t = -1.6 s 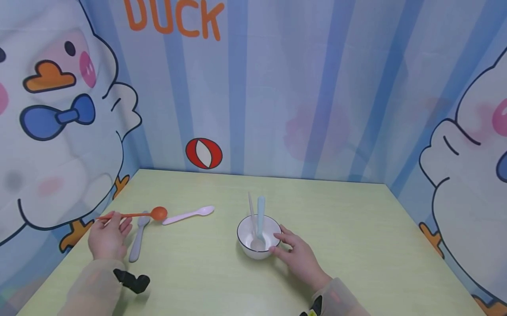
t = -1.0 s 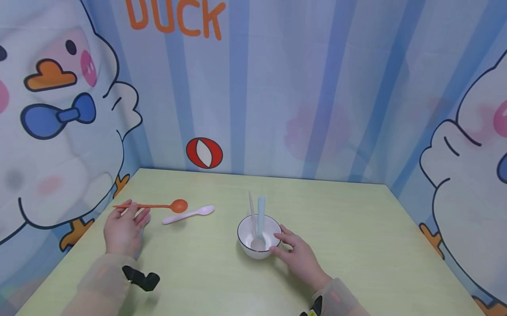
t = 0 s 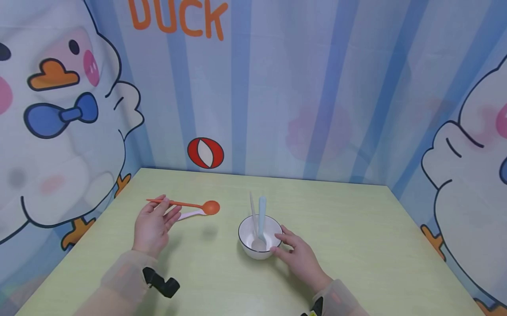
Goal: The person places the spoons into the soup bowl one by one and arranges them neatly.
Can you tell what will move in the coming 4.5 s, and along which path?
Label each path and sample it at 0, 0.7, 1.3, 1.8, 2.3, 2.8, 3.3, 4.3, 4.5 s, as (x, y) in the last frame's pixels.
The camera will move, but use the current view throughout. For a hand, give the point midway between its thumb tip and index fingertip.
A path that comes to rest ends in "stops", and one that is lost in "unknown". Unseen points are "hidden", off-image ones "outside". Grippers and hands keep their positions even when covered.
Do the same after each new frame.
orange long-handled spoon: (190, 205) (206, 205) (220, 210) (231, 219) (240, 226) (245, 230) (247, 229) (253, 227) (252, 227)
left hand: (173, 192) (188, 191) (203, 195) (216, 199) (227, 203) (236, 204) (238, 203) (247, 201) (247, 203)

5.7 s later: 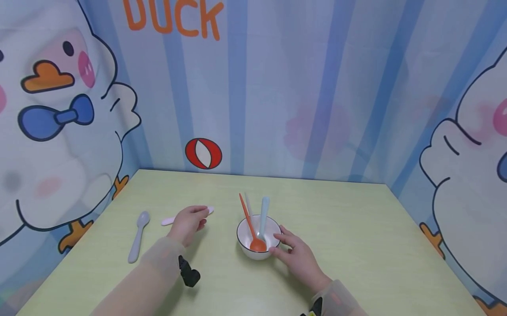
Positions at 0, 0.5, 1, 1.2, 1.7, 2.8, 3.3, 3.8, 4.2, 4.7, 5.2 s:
lavender plastic spoon: (139, 236) (139, 236) (139, 236) (139, 236) (139, 236) (143, 237) (140, 237) (144, 224) (152, 215) (172, 212) (177, 214)
left hand: (211, 204) (190, 207) (170, 212) (160, 215) (142, 222) (147, 235) (143, 232) (147, 218) (155, 213) (169, 209) (170, 207)

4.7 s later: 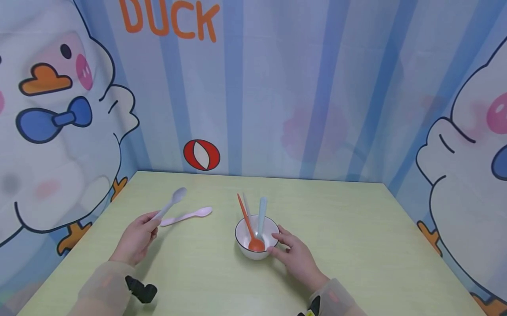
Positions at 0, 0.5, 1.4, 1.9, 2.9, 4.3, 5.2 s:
lavender plastic spoon: (166, 209) (171, 210) (177, 211) (187, 215) (215, 213) (239, 221) (242, 226)
left hand: (168, 210) (168, 208) (168, 201) (173, 197) (205, 192) (230, 200) (234, 206)

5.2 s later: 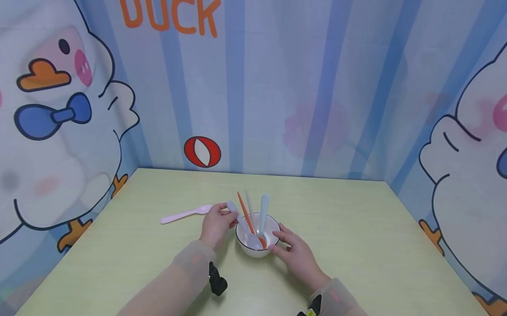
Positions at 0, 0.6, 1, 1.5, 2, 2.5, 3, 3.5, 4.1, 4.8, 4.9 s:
left hand: (235, 204) (230, 204) (221, 203) (207, 204) (187, 203) (177, 206) (177, 213) (178, 216) stops

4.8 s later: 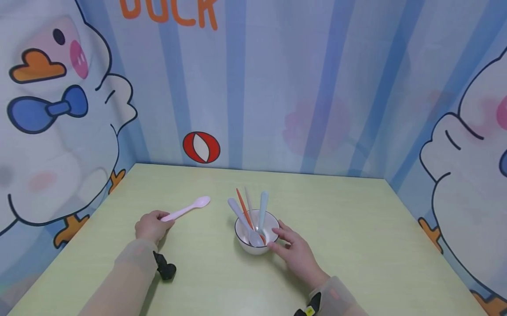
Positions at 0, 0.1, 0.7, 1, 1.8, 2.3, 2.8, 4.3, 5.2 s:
pink plastic spoon: (185, 210) (185, 209) (182, 208) (182, 207) (170, 204) (173, 207) (178, 206) (212, 206) (234, 218)
left hand: (178, 214) (178, 214) (178, 215) (177, 214) (168, 203) (168, 200) (170, 199) (200, 194) (223, 201)

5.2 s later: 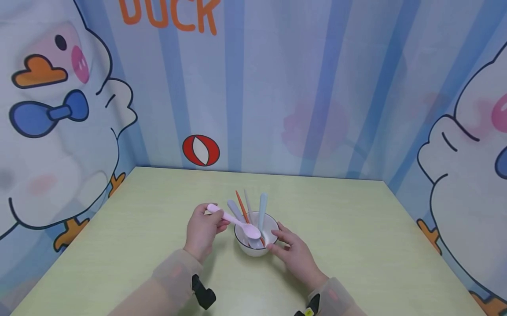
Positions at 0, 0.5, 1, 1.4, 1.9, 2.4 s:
pink plastic spoon: (234, 220) (240, 228) (241, 229) stops

